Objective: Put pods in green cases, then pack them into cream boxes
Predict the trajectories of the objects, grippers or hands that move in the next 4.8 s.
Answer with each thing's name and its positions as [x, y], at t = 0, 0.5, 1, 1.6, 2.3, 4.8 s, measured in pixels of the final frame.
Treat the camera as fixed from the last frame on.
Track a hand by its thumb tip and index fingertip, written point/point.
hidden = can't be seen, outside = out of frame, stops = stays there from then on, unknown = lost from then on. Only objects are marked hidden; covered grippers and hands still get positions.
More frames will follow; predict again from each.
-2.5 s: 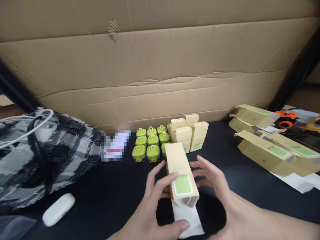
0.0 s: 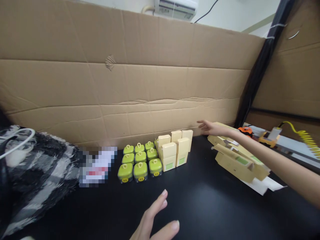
cream box with green label: [225, 129] [221, 119] [172, 193] [168, 204] [172, 207] [194, 147]
cream box with green label: [236, 164] [236, 164] [236, 164] [236, 164] [236, 164] [236, 190]
right hand: [197, 130]/[195, 127] [214, 120]/[216, 112] [181, 223]/[169, 176] outside/[174, 220] outside [216, 177]/[209, 161]

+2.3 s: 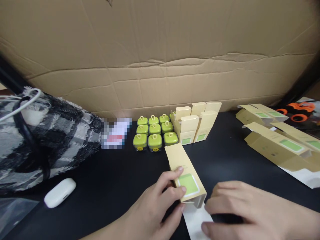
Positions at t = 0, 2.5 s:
cream box with green label: [186, 179] [219, 122]
cream box with green label: [278, 148] [274, 176]
left hand: [177, 206]/[187, 197] [189, 224]/[197, 209]
right hand: [217, 235]/[201, 229] [247, 158]/[241, 140]

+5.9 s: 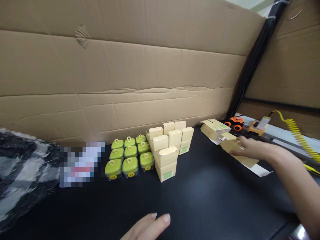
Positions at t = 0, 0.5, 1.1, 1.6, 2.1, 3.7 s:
cream box with green label: [241, 151] [208, 224] [158, 236] [152, 225] [155, 225] [167, 232]
right hand: [226, 145]/[232, 142] outside/[201, 209] outside/[157, 220] outside outside outside/[163, 219]

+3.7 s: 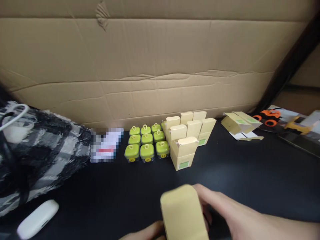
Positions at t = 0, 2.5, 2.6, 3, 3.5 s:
cream box with green label: [183, 215] [203, 150] stops
cream box with green label: [234, 124] [170, 205] stops

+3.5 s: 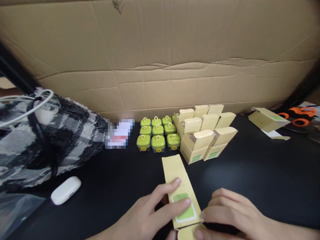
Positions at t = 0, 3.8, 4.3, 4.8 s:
cream box with green label: [181, 193] [237, 139] stops
cream box with green label: [268, 120] [175, 187] [179, 188] [182, 190]
left hand: [171, 226]/[188, 203] outside/[189, 217] [173, 217]/[184, 204] [178, 234]/[188, 207]
right hand: outside/[195, 235] outside/[190, 209] unknown

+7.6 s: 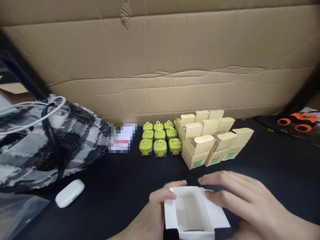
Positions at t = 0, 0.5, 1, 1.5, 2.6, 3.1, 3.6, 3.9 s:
cream box with green label: [193, 213] [185, 210] [184, 209] [183, 216] [177, 199] [185, 206] [190, 211] [189, 212]
green case with loop: [175, 146] [175, 146] [174, 148] [171, 141] [173, 194] hidden hidden hidden
left hand: [188, 239]/[172, 200] [182, 235]/[170, 196] [183, 234]/[169, 193] outside/[165, 202] outside/[160, 174] outside/[178, 197] outside/[181, 209] outside/[170, 197]
right hand: [211, 231]/[207, 200] [170, 145]/[174, 140] [164, 148]/[164, 142] [174, 151]/[165, 135] [198, 215]/[185, 180] outside/[192, 216] [202, 217]/[191, 198] [196, 207]/[187, 194]

